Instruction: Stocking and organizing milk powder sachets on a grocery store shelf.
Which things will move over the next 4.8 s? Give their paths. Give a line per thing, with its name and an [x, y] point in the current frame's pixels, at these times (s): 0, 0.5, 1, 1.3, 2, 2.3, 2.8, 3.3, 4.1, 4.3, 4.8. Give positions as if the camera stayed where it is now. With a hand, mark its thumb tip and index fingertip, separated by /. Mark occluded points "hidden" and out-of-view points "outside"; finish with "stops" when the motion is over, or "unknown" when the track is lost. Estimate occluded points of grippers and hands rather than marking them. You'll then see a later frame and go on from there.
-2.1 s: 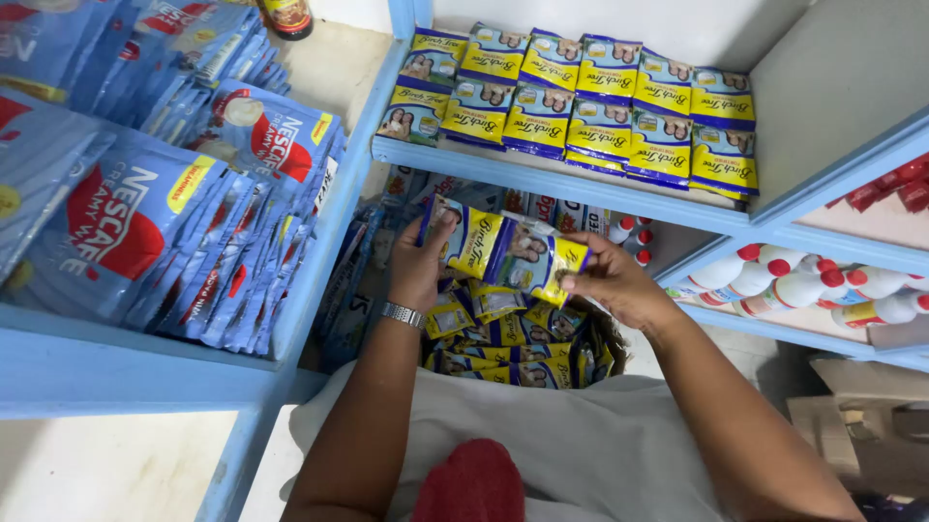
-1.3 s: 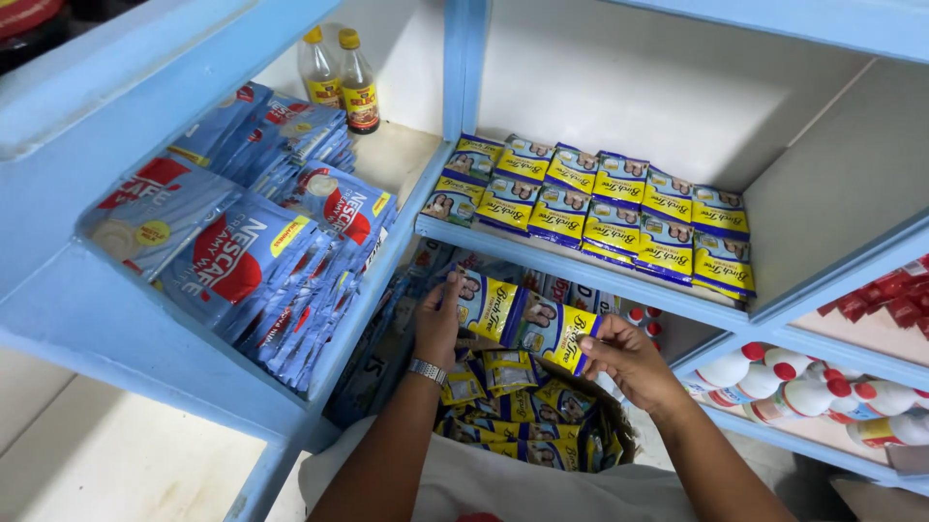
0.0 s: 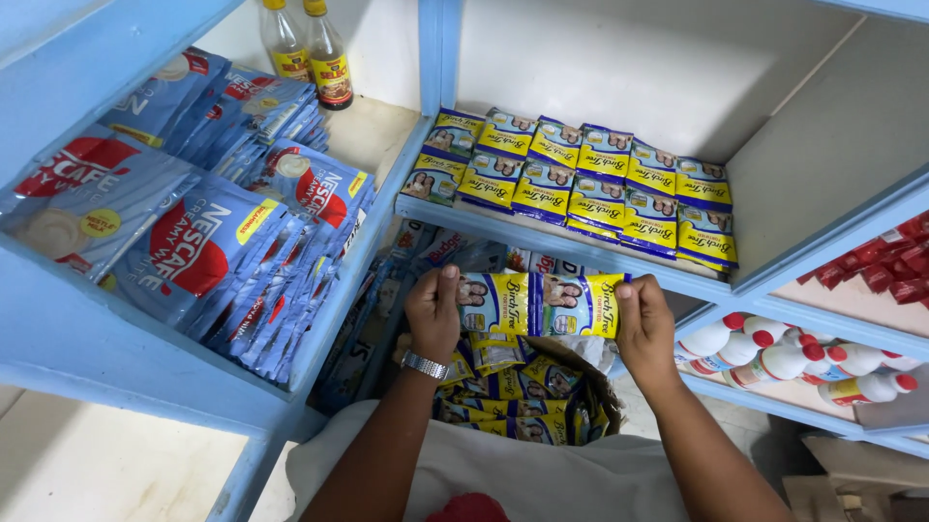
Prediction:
yellow Birch Tree twin sachet strip: [537, 304] [520, 318] [521, 350] [543, 319] [593, 288] [591, 279] [600, 245] [542, 200] [460, 165] [456, 161] [442, 156]
left hand: [452, 272]/[461, 288] [483, 292]/[471, 299] [533, 337]/[515, 328] [488, 294]/[505, 279] [537, 336]/[542, 321] [524, 316]/[528, 306] [530, 271]/[533, 252] [483, 233]/[478, 215] [433, 203]/[421, 195] [430, 204]/[417, 194] [438, 208]/[410, 192]
right hand: [623, 289]/[621, 303] [578, 322]/[583, 302] [538, 355]/[531, 342] [568, 326]/[561, 321] [630, 272]/[626, 271] [628, 267]/[628, 270] [644, 234]/[649, 238] [579, 205]/[593, 196] [493, 151]/[496, 143] [485, 151]/[499, 124] [465, 175]/[463, 161]

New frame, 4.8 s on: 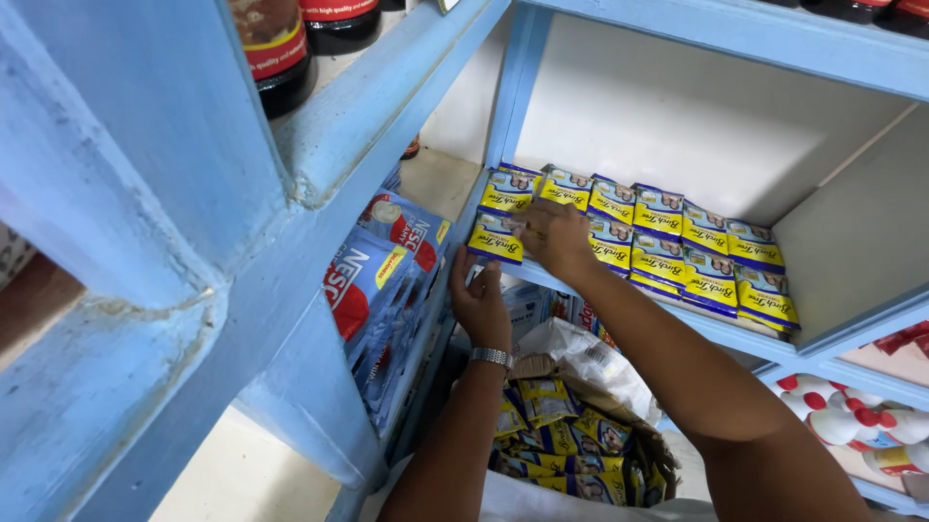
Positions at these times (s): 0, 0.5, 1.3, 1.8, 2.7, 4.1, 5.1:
left hand: [491, 265]/[461, 247] [492, 269]/[473, 247] [509, 266]/[481, 234] [510, 263]/[477, 234] [581, 331]/[572, 319] [593, 423]/[592, 413] [554, 416]/[552, 412]
right hand: [518, 233]/[515, 219] [507, 244]/[509, 219] [512, 232]/[514, 208] [506, 232]/[492, 213] [591, 358]/[585, 323] [609, 440]/[600, 421] [605, 403]/[587, 382]

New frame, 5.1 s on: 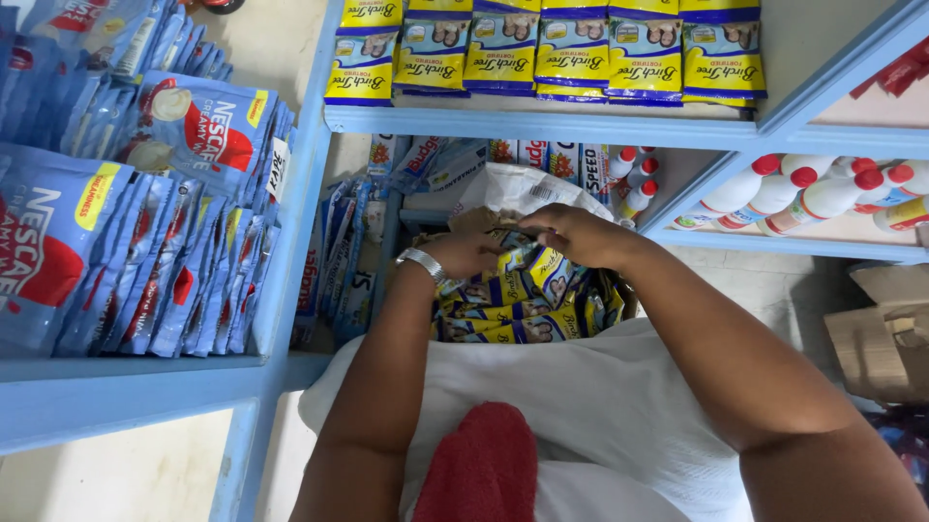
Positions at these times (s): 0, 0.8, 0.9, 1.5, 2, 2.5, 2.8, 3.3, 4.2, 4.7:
yellow Birch Tree twin sachet strip: [525, 261] [516, 227] [519, 225] [533, 205] [526, 185] [430, 135] [465, 150] [455, 146] [593, 53] [706, 18]
left hand: [498, 264]/[500, 259] [509, 231]/[519, 216] [509, 215]/[519, 214] [520, 219]/[525, 209] [504, 190]/[515, 185] [391, 142]/[409, 126] [425, 143]/[444, 132] [410, 134]/[433, 119] [541, 32]/[554, 37] outside/[670, 6]
right hand: [537, 242]/[518, 224] [546, 194]/[544, 197] [549, 192]/[547, 191] [568, 173]/[568, 170] [549, 201]/[543, 171] [537, 211]/[527, 199] [524, 211]/[519, 175] [523, 212]/[513, 217] [628, 135]/[631, 133] [727, 107]/[728, 118]

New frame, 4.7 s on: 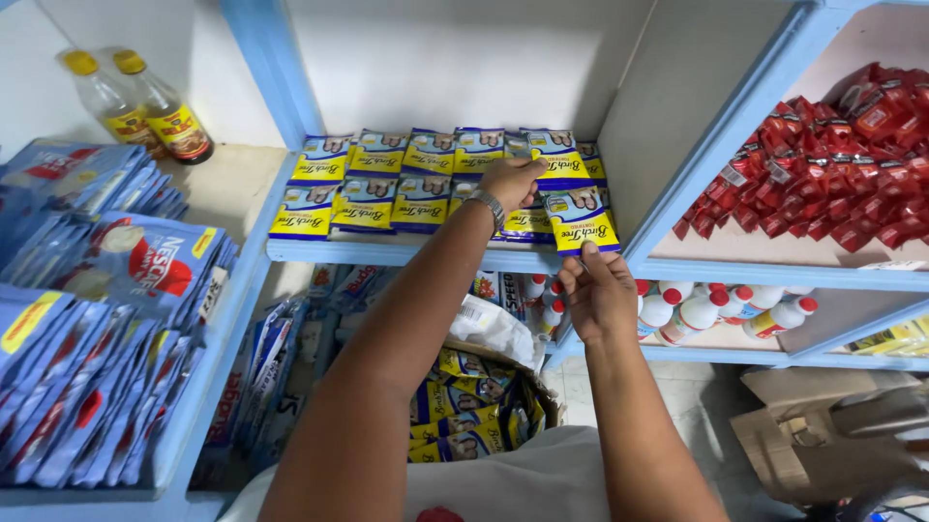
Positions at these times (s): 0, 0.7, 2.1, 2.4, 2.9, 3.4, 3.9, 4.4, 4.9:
yellow Birch Tree twin sachet strip: hidden hidden hidden hidden [442, 407] [444, 402] [451, 381] [464, 337] [461, 298]
left hand: [547, 161]/[548, 174] [568, 177]/[561, 155] [565, 239]/[568, 216] [504, 293]/[506, 265] [424, 392]/[421, 386] [425, 413]/[430, 384] [431, 395]/[434, 365] [428, 343]/[436, 327] [419, 326]/[417, 297]
right hand: [592, 246]/[594, 254] [611, 248]/[598, 239] [584, 252]/[609, 227] [525, 264]/[525, 248] [472, 390]/[457, 378] [468, 401]/[446, 373] [474, 381]/[465, 359] [497, 325]/[493, 305] [520, 266]/[519, 272]

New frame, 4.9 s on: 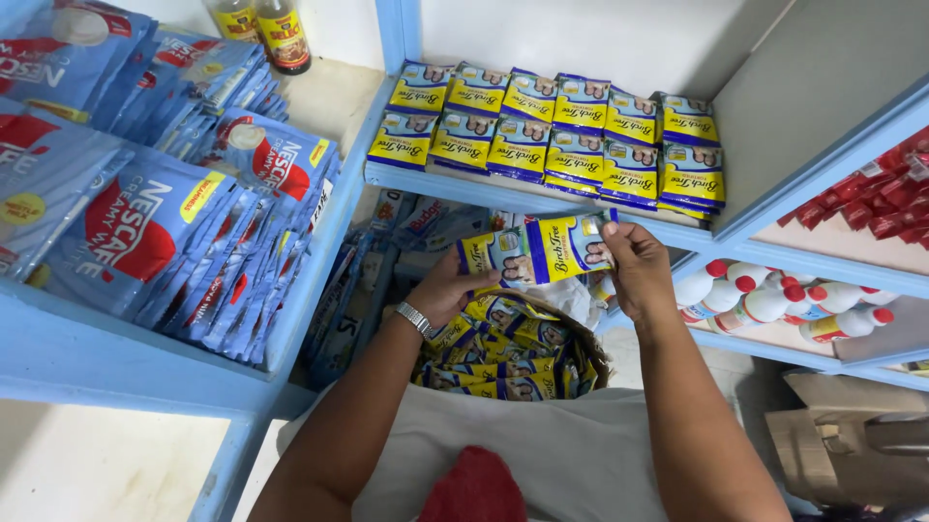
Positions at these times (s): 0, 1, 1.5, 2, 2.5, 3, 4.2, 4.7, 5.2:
yellow Birch Tree twin sachet strip: [536, 251] [553, 283] [526, 267] [482, 239] [500, 219] [565, 176] [623, 146] stops
left hand: [493, 270]/[491, 242] [507, 295]/[519, 269] [503, 270]/[510, 259] [454, 230]/[465, 217] [487, 244]/[469, 194] [552, 185]/[547, 138] [618, 149]/[608, 137] [619, 195]/[617, 177] [614, 196]/[611, 177]
right hand: [608, 227]/[604, 234] [603, 244]/[601, 247] [541, 281]/[552, 241] [532, 291]/[528, 285] [544, 286]/[539, 269] [593, 249]/[582, 230] [619, 230]/[644, 199] [615, 232]/[650, 200] [607, 234]/[647, 198]

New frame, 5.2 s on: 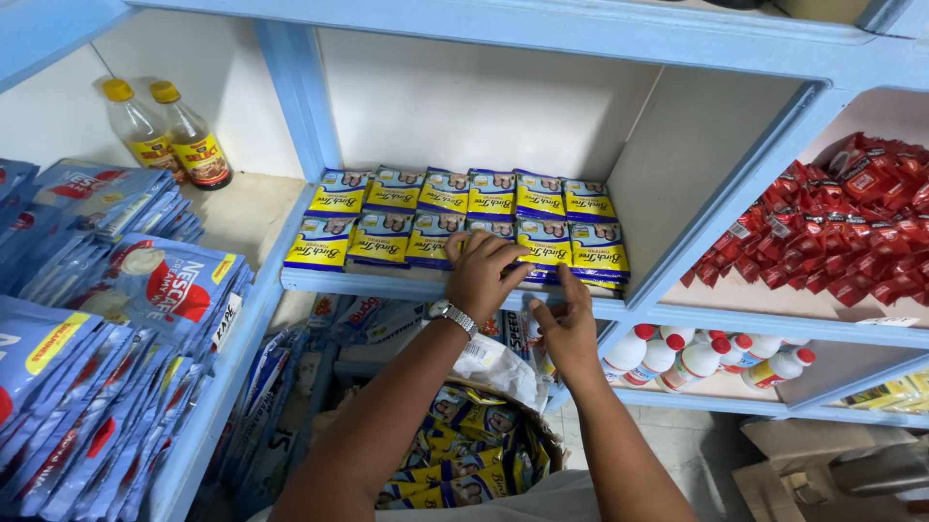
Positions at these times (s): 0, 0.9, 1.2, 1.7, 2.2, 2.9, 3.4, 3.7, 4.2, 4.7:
yellow Birch Tree twin sachet strip: hidden hidden hidden [451, 430] [454, 399] [445, 357] [453, 356] [453, 357] [453, 375] [453, 365]
left hand: [530, 269]/[525, 253] [455, 366]/[461, 354] [429, 446]/[427, 437] [434, 414]/[431, 412] [420, 399]/[422, 386] [402, 376]/[407, 350] [414, 383]/[420, 362] [421, 385]/[415, 356] [462, 400]/[457, 364] [457, 388]/[452, 365]
right hand: [532, 304]/[563, 267] [478, 351]/[472, 332] [464, 433]/[450, 417] [476, 432]/[470, 416] [488, 390]/[487, 379] [498, 346]/[493, 332] [503, 327]/[502, 322] [485, 329]/[488, 314] [456, 369]/[448, 352] [466, 375]/[465, 355]

